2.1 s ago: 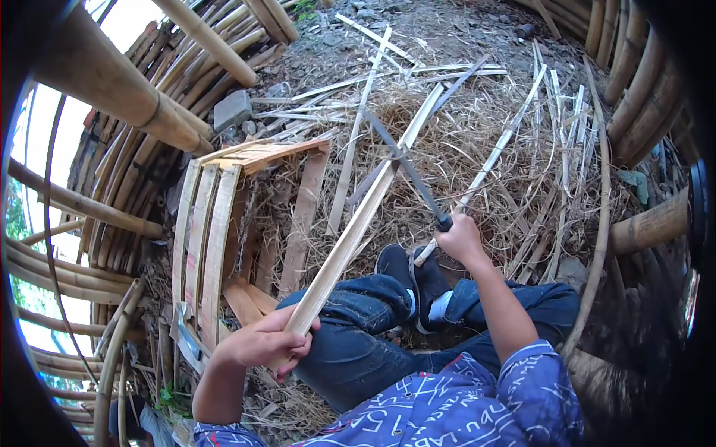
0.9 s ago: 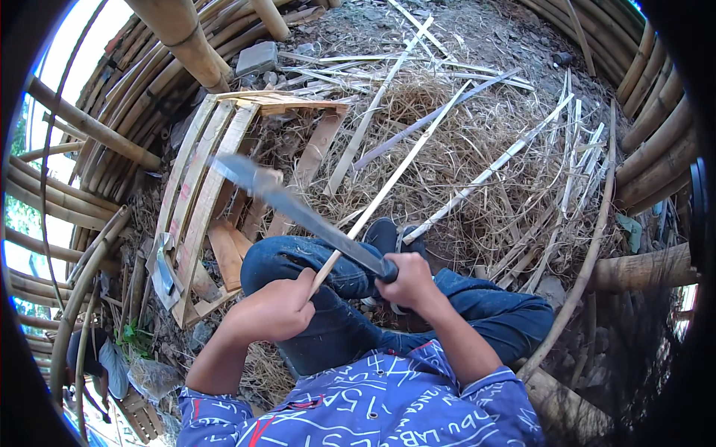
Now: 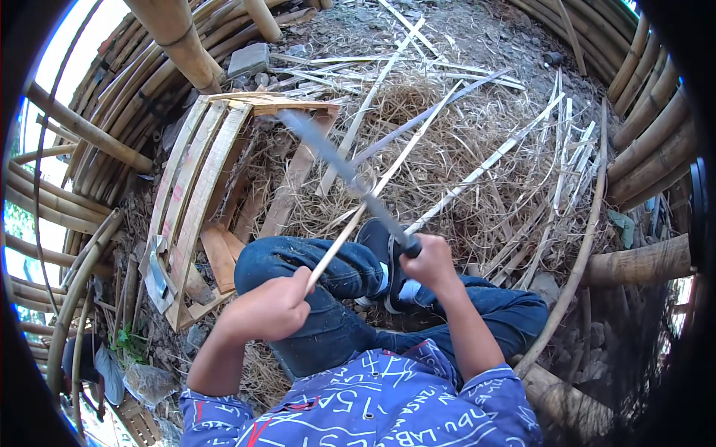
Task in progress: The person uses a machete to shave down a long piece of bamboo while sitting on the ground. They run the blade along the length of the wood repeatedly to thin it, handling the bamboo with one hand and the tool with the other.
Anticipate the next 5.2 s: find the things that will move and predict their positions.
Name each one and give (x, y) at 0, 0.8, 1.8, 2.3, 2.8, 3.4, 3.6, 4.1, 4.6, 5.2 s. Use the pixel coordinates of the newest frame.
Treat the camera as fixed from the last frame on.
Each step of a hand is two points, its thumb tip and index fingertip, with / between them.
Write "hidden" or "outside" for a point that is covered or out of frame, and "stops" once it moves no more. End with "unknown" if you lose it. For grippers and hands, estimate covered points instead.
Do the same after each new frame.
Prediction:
machete with black handle: (356, 184) (309, 208) (397, 148) (404, 144) (413, 136) (423, 141) (386, 160) (438, 139) (451, 226) (479, 232)
long pale bamboo strip: (379, 188) (372, 187) (377, 183) (376, 181) (382, 182) (388, 181) (380, 180) (382, 180) (389, 208) (383, 243)
left hand: (300, 297)/(306, 286) (291, 299)/(297, 288) (291, 302)/(298, 296) (291, 301)/(300, 290) (299, 294)/(306, 286) (303, 297)/(310, 286) (297, 301)/(305, 288) (298, 301)/(308, 290) (331, 319)/(348, 301) (324, 316)/(345, 338)
right hand: (405, 250)/(409, 245) (395, 238)/(397, 228) (429, 208)/(436, 203) (433, 202)/(441, 198) (446, 187)/(451, 184) (451, 185)/(455, 181) (426, 207)/(431, 198) (463, 190)/(471, 186) (442, 278)/(447, 285) (453, 310)/(459, 316)

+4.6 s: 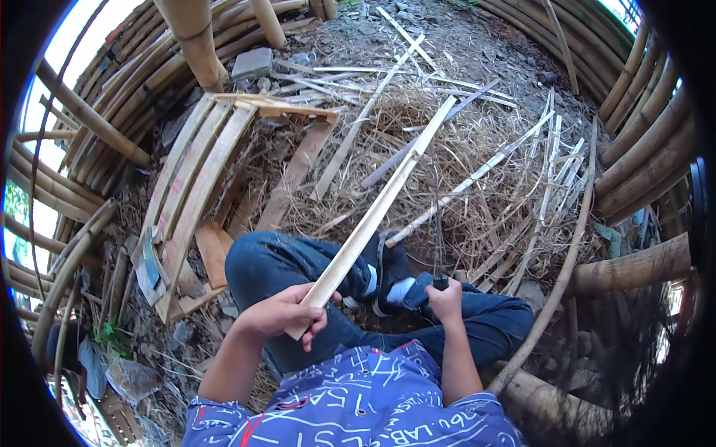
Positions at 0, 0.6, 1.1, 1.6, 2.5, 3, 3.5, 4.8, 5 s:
machete with black handle: (437, 232) (464, 236) (437, 241) (331, 233) (302, 239) (319, 247) (387, 236) (385, 175) (340, 191)
long pale bamboo strip: (380, 208) (376, 236) (396, 219) (347, 196) (351, 203) (359, 211) (356, 208) (364, 200) (357, 198)
left hand: (322, 310)/(338, 295) (316, 306)/(336, 329) (345, 295)/(358, 306) (286, 256)/(296, 275) (307, 276)/(300, 302) (320, 283)/(315, 310) (308, 278)/(301, 305) (307, 285)/(301, 310) (294, 279)/(287, 307)
right hand: (428, 282)/(432, 288) (439, 312)/(444, 318) (423, 310)/(432, 315) (355, 312)/(374, 307) (366, 297)/(375, 286) (395, 289)/(402, 278) (438, 287)/(444, 281) (412, 240)/(415, 240) (385, 252)/(389, 247)

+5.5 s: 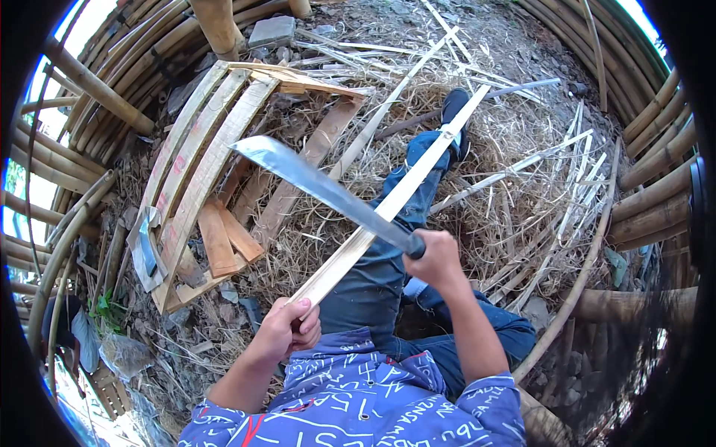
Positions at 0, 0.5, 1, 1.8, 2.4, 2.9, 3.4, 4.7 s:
machete with black handle: (336, 197) (379, 164) (345, 184) (346, 174) (356, 171) (382, 154) (387, 152) (339, 190)
left hand: (306, 293)/(297, 326) (309, 291)/(308, 323) (302, 277)/(305, 314) (298, 283)/(300, 319) (301, 285)/(305, 320) (292, 288)/(294, 324) (292, 289)/(287, 324) (312, 289)/(316, 300)
right hand: (412, 242)/(416, 238) (414, 240)/(417, 237) (404, 245)/(409, 241) (413, 234)/(415, 230) (425, 218)/(428, 214) (437, 204)/(440, 202) (444, 203)/(445, 199) (380, 269)/(384, 262)

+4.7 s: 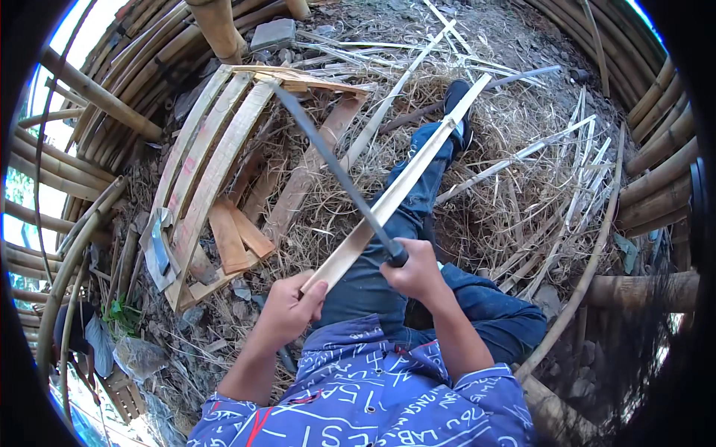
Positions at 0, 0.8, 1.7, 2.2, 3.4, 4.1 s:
machete with black handle: (345, 181) (363, 192) (440, 139) (388, 145) (312, 213) (343, 206)
long pale bamboo strip: (397, 191) (412, 205) (405, 200) (397, 195) (384, 188) (381, 193)
left hand: (320, 277)/(325, 289) (350, 294)/(344, 305) (338, 290)/(332, 299) (331, 285)/(328, 297) (300, 273)/(308, 290) (303, 272)/(315, 281)
right hand: (388, 257)/(392, 251) (425, 256)/(430, 250) (456, 200)/(458, 200) (440, 201)/(443, 198) (398, 230)/(401, 223) (420, 228)/(425, 224)

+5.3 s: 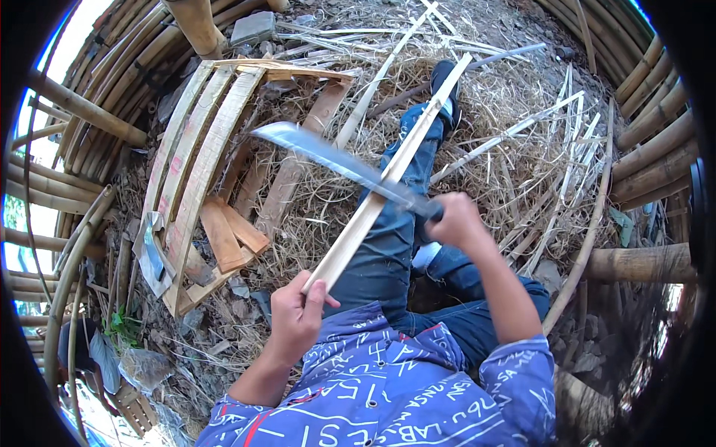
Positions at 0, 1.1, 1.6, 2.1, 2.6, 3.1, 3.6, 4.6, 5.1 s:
machete with black handle: (352, 169) (370, 159) (369, 142) (359, 147) (398, 124) (312, 203) (416, 196) (338, 195) (453, 153)
long pale bamboo strip: (388, 179) (384, 176) (384, 171) (383, 170) (391, 162) (391, 166) (432, 180) (381, 256) (428, 251)
left hand: (325, 273)/(331, 281) (316, 270)/(322, 282) (310, 272)/(318, 283) (310, 273)/(317, 283) (313, 270)/(322, 275) (295, 266)/(316, 266) (357, 290)/(366, 309) (329, 333)/(318, 332) (387, 340)/(381, 335)
right hand: (428, 219)/(430, 211) (426, 219)/(429, 212) (428, 198)/(430, 192) (433, 188)/(435, 181) (445, 178)/(448, 175) (391, 267)/(395, 258) (429, 293)/(437, 292) (374, 314)/(391, 311) (421, 279)/(428, 285)

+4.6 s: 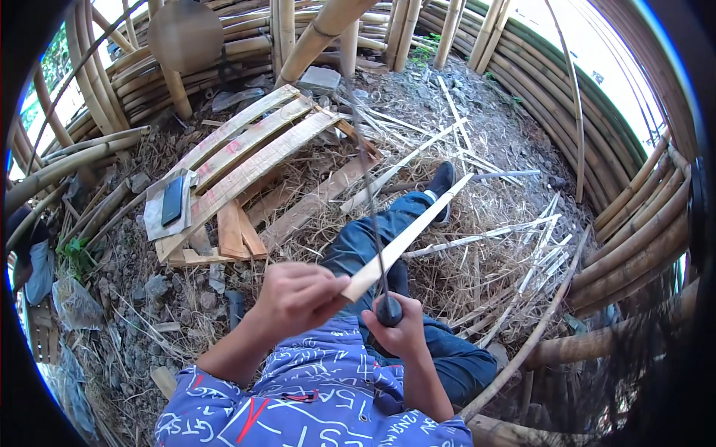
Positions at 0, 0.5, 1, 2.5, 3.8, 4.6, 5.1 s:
machete with black handle: (373, 212) (448, 219) (447, 229) (386, 198) (371, 196) (416, 190) (394, 185)
long pale bamboo strip: (407, 236) (430, 248) (439, 235) (415, 209) (413, 209) (405, 212) (396, 208)
left hand: (346, 290)/(344, 280) (383, 314)/(384, 302) (387, 301)/(391, 288) (330, 247)/(324, 258) (325, 261)/(320, 263) (317, 262)/(314, 262) (302, 257)/(297, 259)
right hand: (366, 308)/(378, 312) (400, 306)/(404, 312) (422, 290)/(422, 296) (402, 251)/(404, 252) (398, 260)/(398, 257) (414, 241)/(414, 244) (411, 242)/(413, 242)

